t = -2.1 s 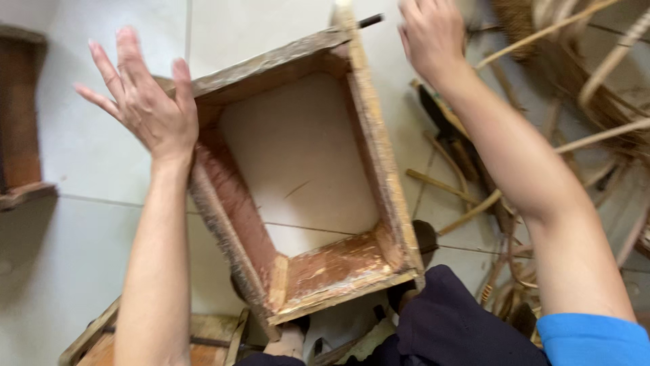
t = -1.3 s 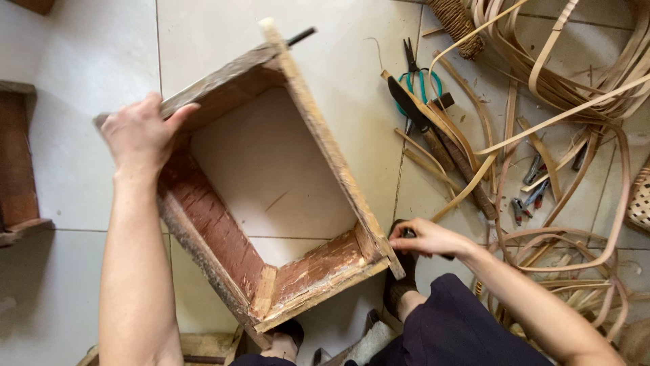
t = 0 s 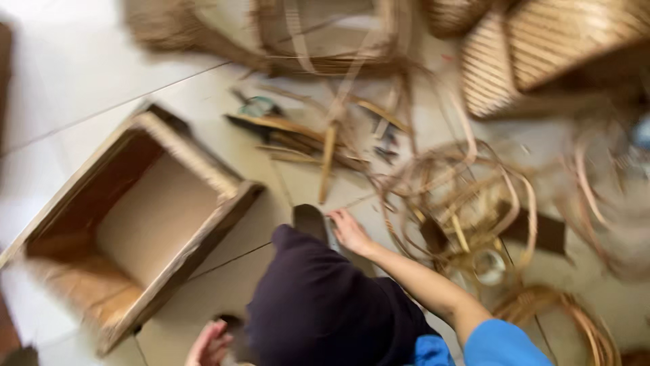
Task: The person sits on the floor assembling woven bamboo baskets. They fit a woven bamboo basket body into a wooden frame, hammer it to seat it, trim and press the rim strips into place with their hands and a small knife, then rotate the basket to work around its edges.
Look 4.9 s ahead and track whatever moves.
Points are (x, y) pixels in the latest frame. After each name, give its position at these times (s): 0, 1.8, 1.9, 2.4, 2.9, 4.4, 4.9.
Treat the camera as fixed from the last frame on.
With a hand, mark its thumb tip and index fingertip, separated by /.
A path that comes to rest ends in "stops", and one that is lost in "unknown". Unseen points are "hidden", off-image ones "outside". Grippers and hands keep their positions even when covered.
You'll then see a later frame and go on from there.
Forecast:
empty rectangular wooden frame: (137, 224) (137, 224) (137, 224) (137, 224) (137, 224) (145, 211) (145, 213)
bamboo rim hoop: (554, 336) outside outside (514, 160) (352, 120) (100, 209) (110, 207)
bamboo rim hoop: hidden outside outside (514, 166) (379, 121) (310, 122) (310, 122)
left hand: (202, 337)/(214, 309) (189, 275)/(189, 254) (193, 276)/(194, 254) (194, 311)/(210, 287) (205, 331)/(218, 305) (196, 292)/(166, 285) (199, 293)/(170, 287)
right hand: (334, 227)/(324, 209) (493, 337)/(500, 342) (508, 345)/(511, 350) (458, 237)/(447, 222) (353, 186)/(342, 177) (205, 244)/(194, 245) (210, 247)/(201, 245)

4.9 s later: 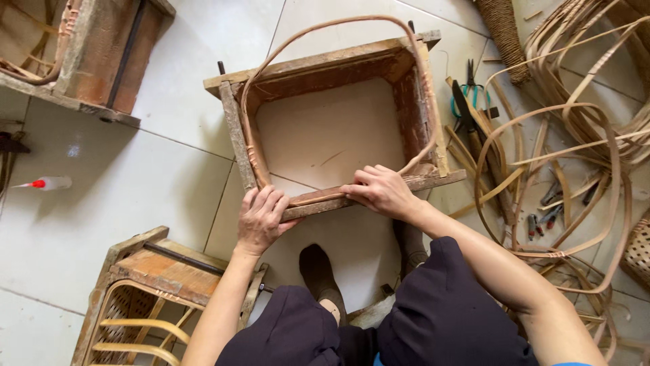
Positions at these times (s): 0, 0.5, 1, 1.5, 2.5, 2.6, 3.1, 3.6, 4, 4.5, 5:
empty rectangular wooden frame: (333, 127) (333, 126) (331, 126) (328, 128) (330, 129) (330, 128) (334, 151) (331, 149) (333, 153) (333, 161) (340, 167)
bamboo rim hoop: (340, 110) (341, 111) (339, 108) (335, 116) (335, 120) (335, 119) (342, 144) (342, 143) (342, 146) (344, 151) (341, 162)
left hand: (298, 218)/(285, 196) (297, 220)/(290, 189) (298, 221)/(284, 204) (299, 221)/(283, 204) (300, 219)/(281, 208) (299, 219)/(280, 207) (314, 250)/(301, 235) (319, 246)/(302, 232) (317, 249)/(302, 232) (316, 257)/(304, 242) (253, 153)/(239, 150)
right hand: (351, 198)/(345, 189) (349, 201)/(339, 191) (356, 188)/(349, 179) (430, 156)/(437, 120) (434, 189)/(423, 175) (433, 187)/(423, 176) (445, 195)/(432, 185) (440, 202)/(446, 192) (432, 219)/(426, 191) (337, 84)/(320, 65) (329, 101)/(319, 95)

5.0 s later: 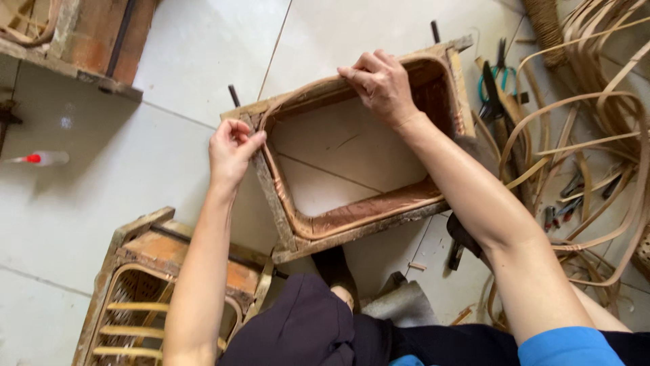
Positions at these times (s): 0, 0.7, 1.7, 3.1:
left hand: (263, 132)/(247, 128) (266, 127)/(252, 126) (353, 109)/(347, 108) (378, 103)/(347, 75)
right hand: (348, 77)/(338, 70) (362, 103)/(347, 98) (440, 78)/(432, 32) (369, 232)/(373, 220)

